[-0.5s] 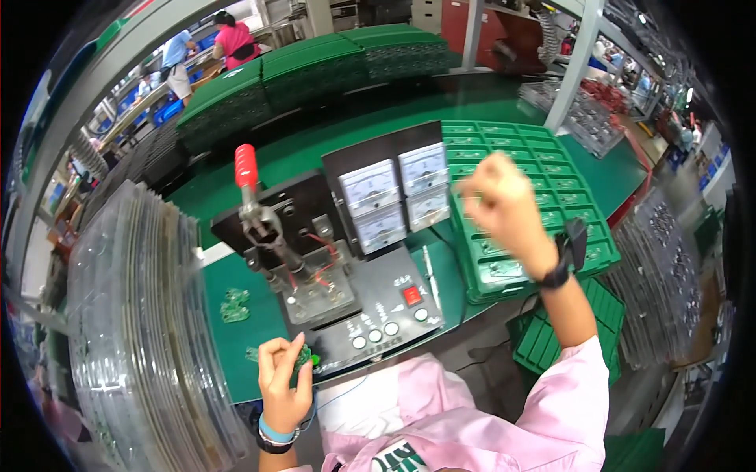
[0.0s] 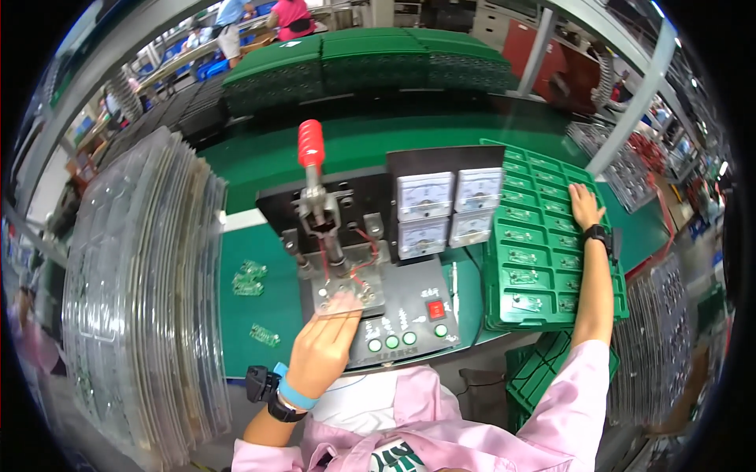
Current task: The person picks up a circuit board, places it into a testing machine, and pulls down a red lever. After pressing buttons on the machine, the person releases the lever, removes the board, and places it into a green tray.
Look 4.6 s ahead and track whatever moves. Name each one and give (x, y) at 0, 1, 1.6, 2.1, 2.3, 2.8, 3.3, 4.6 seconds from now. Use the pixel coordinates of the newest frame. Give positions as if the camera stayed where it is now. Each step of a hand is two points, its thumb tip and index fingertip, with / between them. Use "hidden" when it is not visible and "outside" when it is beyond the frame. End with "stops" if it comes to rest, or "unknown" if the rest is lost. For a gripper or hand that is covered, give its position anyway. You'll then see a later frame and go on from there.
red-handled clamp lever: (311, 145) (316, 134) (349, 293) stops
small green circuit board: hidden hidden (340, 311) (340, 311) (340, 311) (340, 311) (358, 305) hidden
small green circuit board: (265, 335) (265, 335) (265, 335) (265, 335) (265, 335) (265, 335) (273, 336) (362, 297)
left hand: (343, 331)/(354, 306) (396, 358)/(367, 300) (350, 336)/(329, 300) (358, 334)/(331, 293) (362, 338)/(336, 293) (296, 335)/(257, 304) (269, 340)/(269, 326) (354, 231)/(301, 160)
right hand: (569, 188)/(574, 189) (308, 147)/(316, 105) (393, 364)/(391, 347) (387, 363)/(387, 346) (390, 360)/(388, 344) (358, 234)/(336, 206) (371, 321)/(363, 305) (564, 184)/(568, 177)

